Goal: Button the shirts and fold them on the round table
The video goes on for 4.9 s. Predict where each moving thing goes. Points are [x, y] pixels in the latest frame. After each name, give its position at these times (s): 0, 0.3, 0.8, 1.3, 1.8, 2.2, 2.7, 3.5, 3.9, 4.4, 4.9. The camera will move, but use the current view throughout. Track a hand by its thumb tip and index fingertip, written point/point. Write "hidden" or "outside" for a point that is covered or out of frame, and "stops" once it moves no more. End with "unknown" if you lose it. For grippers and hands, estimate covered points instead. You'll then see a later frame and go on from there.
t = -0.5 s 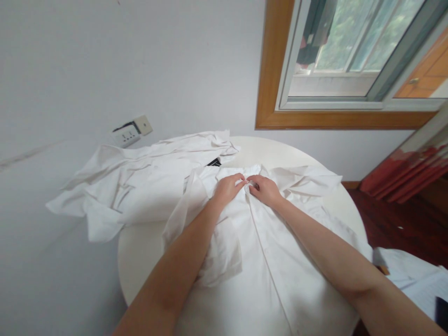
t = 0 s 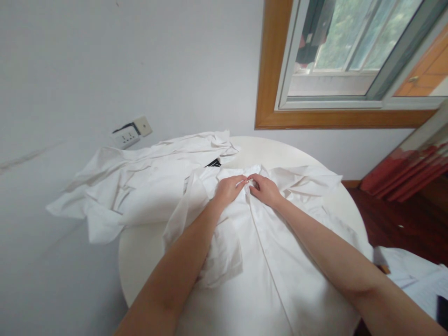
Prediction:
left hand: [246, 182]/[248, 181] [245, 182]/[244, 182] [247, 185]/[246, 187] [243, 183]/[245, 185] [237, 173]/[238, 173] [251, 200]/[254, 195] [253, 206]/[254, 203] [254, 207]/[254, 207] [252, 209]/[253, 212] stops
right hand: [252, 188]/[247, 180] [251, 186]/[249, 184] [250, 188]/[245, 183] [251, 186]/[248, 184] [259, 178]/[257, 176] [259, 180]/[254, 176] [263, 178]/[260, 176] [260, 181]/[257, 181] [262, 182]/[257, 184] [257, 215]/[246, 201] [253, 215]/[252, 212]

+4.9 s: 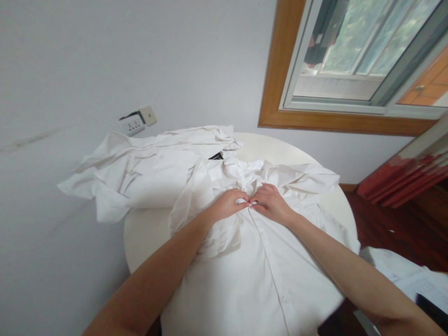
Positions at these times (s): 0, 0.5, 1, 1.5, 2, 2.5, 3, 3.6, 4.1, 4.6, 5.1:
white button-up shirt: [257, 239] [257, 241] [257, 241] [256, 241] [257, 242] [257, 242] [256, 239] [252, 230] [255, 230] stops
left hand: [250, 204]/[250, 205] [250, 204]/[251, 206] [248, 205]/[250, 206] [247, 205]/[249, 206] [245, 205]/[249, 206] [246, 205]/[249, 206] [241, 190]/[247, 188] [241, 190]/[247, 186] [255, 201]/[254, 195] [253, 198]/[256, 196] [253, 198]/[256, 195]
right hand: [251, 206]/[250, 204] [250, 206]/[251, 205] [251, 205]/[253, 208] [251, 206]/[250, 207] [251, 207]/[250, 208] [253, 208]/[251, 210] [267, 189]/[262, 188] [256, 195]/[246, 188] [258, 189]/[256, 194] [258, 188]/[259, 197] [259, 188]/[262, 198]

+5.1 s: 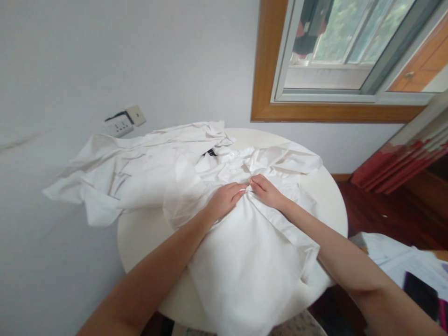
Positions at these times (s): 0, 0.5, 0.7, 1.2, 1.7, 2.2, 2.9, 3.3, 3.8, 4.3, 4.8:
left hand: [244, 192]/[248, 190] [244, 193]/[244, 194] [245, 194]/[245, 196] [244, 196]/[243, 198] [242, 194]/[243, 197] [237, 184]/[239, 187] [252, 199]/[256, 196] [253, 201]/[259, 201] [256, 203]/[256, 200] [256, 205]/[256, 205] [254, 205]/[258, 204]
right hand: [250, 182]/[253, 192] [249, 197]/[244, 190] [246, 196]/[244, 192] [244, 198]/[245, 196] [244, 197]/[246, 196] [250, 190]/[249, 190] [263, 182]/[259, 185] [269, 176]/[267, 180] [269, 178]/[267, 183] [268, 181]/[268, 187] [268, 186]/[272, 192]

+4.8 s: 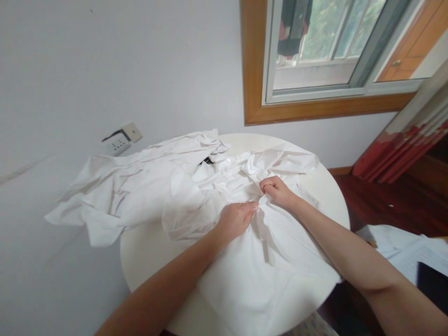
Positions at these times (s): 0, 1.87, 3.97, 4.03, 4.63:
white button-up shirt: [251, 229] [251, 226] [147, 181] [149, 184] [147, 180]
left hand: [254, 209]/[258, 208] [224, 168]/[226, 167] unknown

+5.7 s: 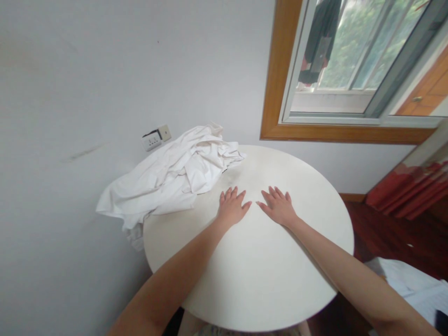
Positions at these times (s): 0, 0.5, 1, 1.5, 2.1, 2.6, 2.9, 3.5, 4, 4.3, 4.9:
white button-up shirt: [178, 175] [178, 175] [178, 175] [178, 175] [186, 166] [212, 178] [237, 215] [253, 232] [266, 232] [270, 236] [274, 239]

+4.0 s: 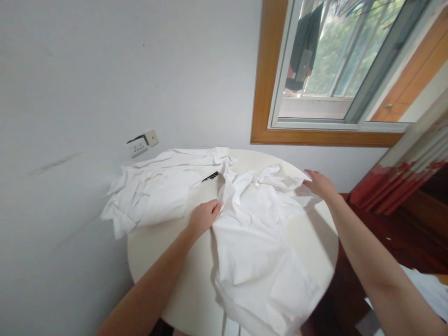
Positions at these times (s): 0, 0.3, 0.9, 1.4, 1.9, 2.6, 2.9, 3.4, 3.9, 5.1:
white button-up shirt: [258, 238] [261, 242] [266, 245] [255, 239] [259, 241] [262, 244] [263, 243] [262, 240] [262, 246] [251, 255]
left hand: [220, 206]/[219, 212] [229, 207]/[235, 204] [282, 241]/[285, 218] [257, 228]/[252, 228] [265, 228]/[269, 229] [223, 199]/[222, 201] [205, 179]/[205, 181] [195, 182]/[197, 180] [248, 206]/[237, 191] [240, 218]/[239, 210]
right hand: [306, 180]/[306, 172] [292, 210]/[286, 202] [282, 217]/[280, 219] [318, 198]/[313, 195] [313, 196]/[309, 197] [264, 212]/[265, 203] [277, 214]/[272, 207] [275, 201]/[275, 201] [268, 226]/[262, 218] [264, 207]/[261, 201]

